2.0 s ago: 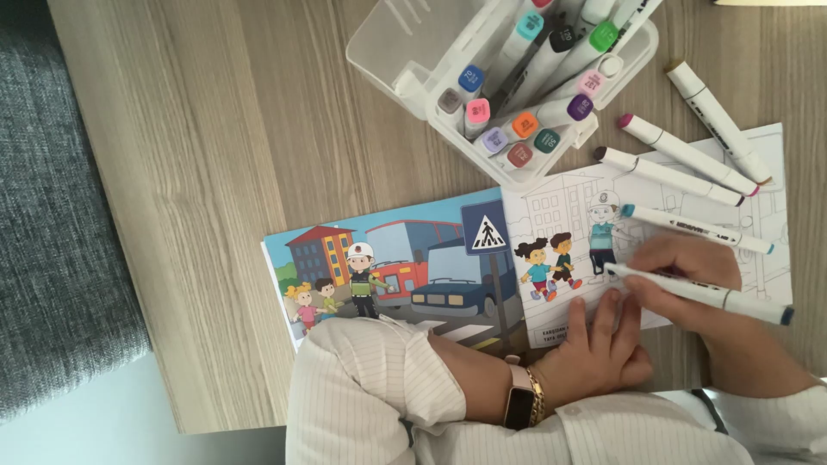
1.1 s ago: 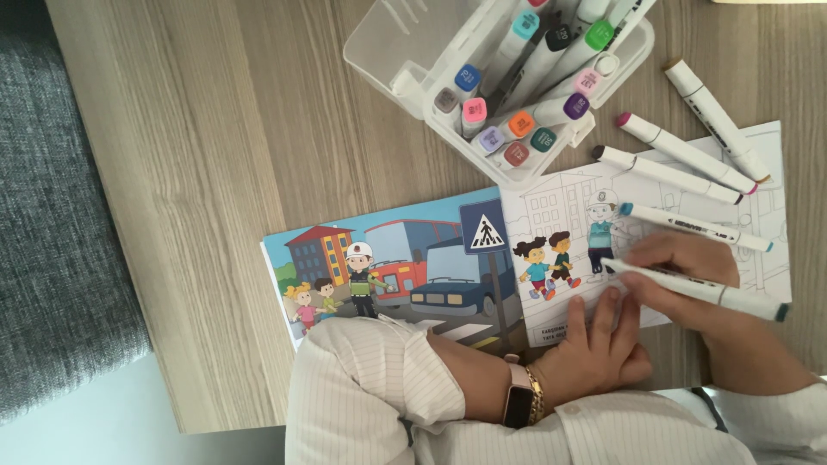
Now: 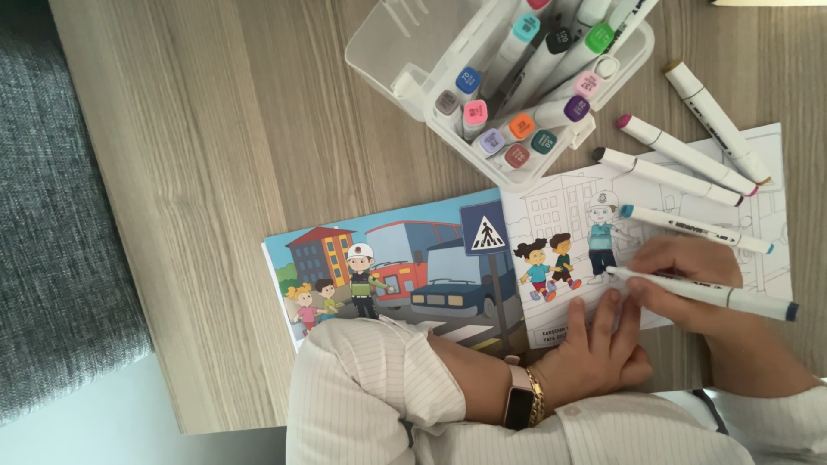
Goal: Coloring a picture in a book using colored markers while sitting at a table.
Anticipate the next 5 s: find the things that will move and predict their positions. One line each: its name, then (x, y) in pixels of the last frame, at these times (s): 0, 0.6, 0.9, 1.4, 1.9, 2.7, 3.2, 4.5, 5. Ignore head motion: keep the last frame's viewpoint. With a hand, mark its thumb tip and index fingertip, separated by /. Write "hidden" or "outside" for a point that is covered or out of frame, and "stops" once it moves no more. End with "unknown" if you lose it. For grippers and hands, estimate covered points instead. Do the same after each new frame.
white marker with navy blue ends: (703, 292) (700, 290) (693, 289) (751, 258) outside (717, 256) (703, 252) (695, 252) (744, 225)
left hand: (631, 349)/(626, 343) (629, 346)/(625, 343) (628, 347)/(625, 343) (615, 355)/(617, 343) (612, 417)/(626, 341) (663, 402)/(679, 381) (676, 380)/(672, 372) (675, 378)/(674, 370) (679, 429)/(679, 390)
right hand: (635, 286)/(642, 272) (630, 281)/(639, 266) (628, 281)/(636, 263) (696, 239)/(707, 239) (818, 265)/outside (648, 246)/(675, 232) (634, 237)/(651, 218) (629, 241)/(647, 224) (677, 223)/(702, 210)

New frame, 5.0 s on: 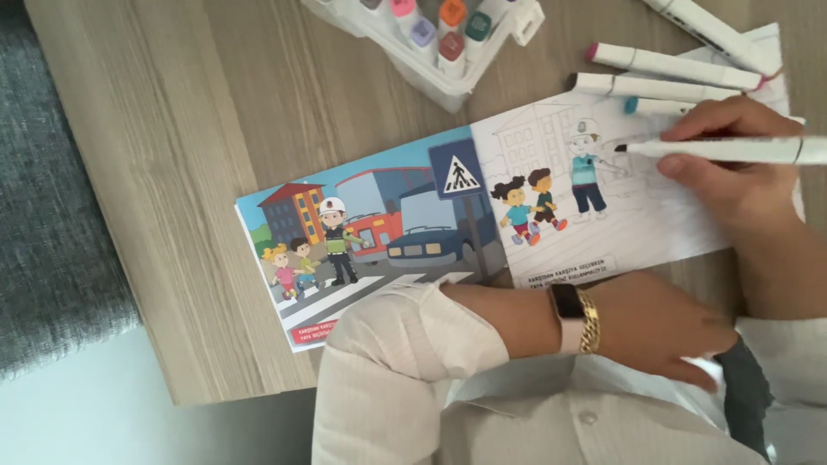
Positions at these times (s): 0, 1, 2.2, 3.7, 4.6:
white marker with navy blue ends: (730, 150) (714, 166) stops
left hand: (711, 386)/(704, 344) (689, 344)/(688, 339) stops
right hand: (662, 162)/(685, 144) (632, 177)/(648, 157) stops

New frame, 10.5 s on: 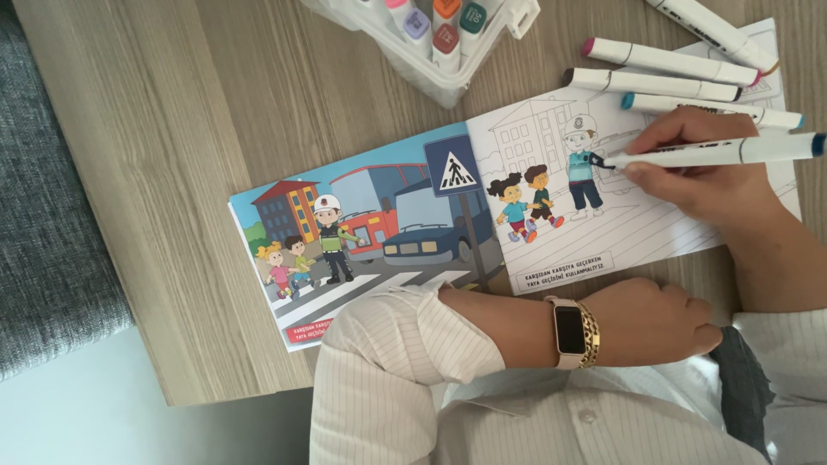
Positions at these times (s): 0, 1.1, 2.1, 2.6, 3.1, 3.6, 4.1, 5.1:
white marker with navy blue ends: (713, 154) (708, 153) (722, 154) (727, 154) (727, 155) (739, 141) (708, 182) (680, 191)
left hand: (685, 339)/(686, 332) (684, 340)/(684, 333) (687, 342)/(685, 335) (688, 342)/(685, 336) (689, 344)/(686, 338) (688, 344)/(686, 338) (691, 315)/(696, 297) (675, 307)/(674, 290)
right hand: (630, 171)/(644, 157) (627, 172)/(641, 155) (641, 173)/(651, 162) (646, 175)/(654, 164) (648, 176)/(655, 165) (670, 157)/(684, 146) (628, 181)/(649, 162) (608, 194)/(623, 169)

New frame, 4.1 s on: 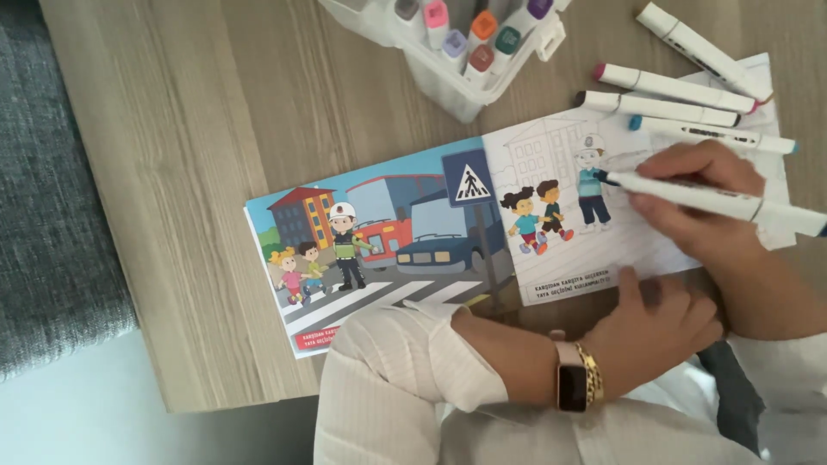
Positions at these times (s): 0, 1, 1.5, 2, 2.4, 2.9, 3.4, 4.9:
white marker with navy blue ends: (713, 201) (685, 209) (687, 207) (688, 208) (691, 206) (691, 207) (686, 201) (812, 189)
left hand: (690, 329)/(696, 311) (675, 320)/(674, 304) (670, 320)/(674, 305) (674, 319)/(676, 306) (675, 317)/(678, 305) (673, 316)/(677, 303) (672, 314)/(675, 300) (644, 322)/(628, 295)
right hand: (637, 197)/(658, 180) (615, 209)/(630, 186) (614, 211)/(633, 190) (616, 212)/(632, 189) (619, 213)/(633, 190) (620, 216)/(629, 193) (614, 208)/(628, 185) (755, 217)/(735, 207)

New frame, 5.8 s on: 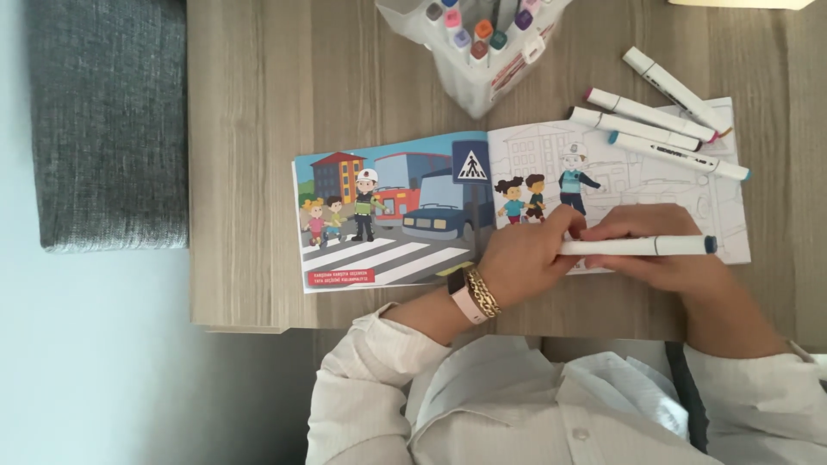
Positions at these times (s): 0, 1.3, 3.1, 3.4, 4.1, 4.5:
white marker with navy blue ends: (640, 245) (623, 163) (690, 142) stops
white marker with pale cap: hidden hidden hidden outside (627, 293) (611, 332)
left hand: (580, 257)/(576, 228) (580, 187)/(582, 182) (555, 154)/(574, 123) (558, 152)/(526, 131) (612, 305)/(607, 283) (605, 343)/(580, 321)
right hand: (596, 264)/(591, 239) (629, 198)/(660, 194) outside (788, 43)/(790, 16) (632, 310)/(641, 264) (625, 348)/(626, 324)

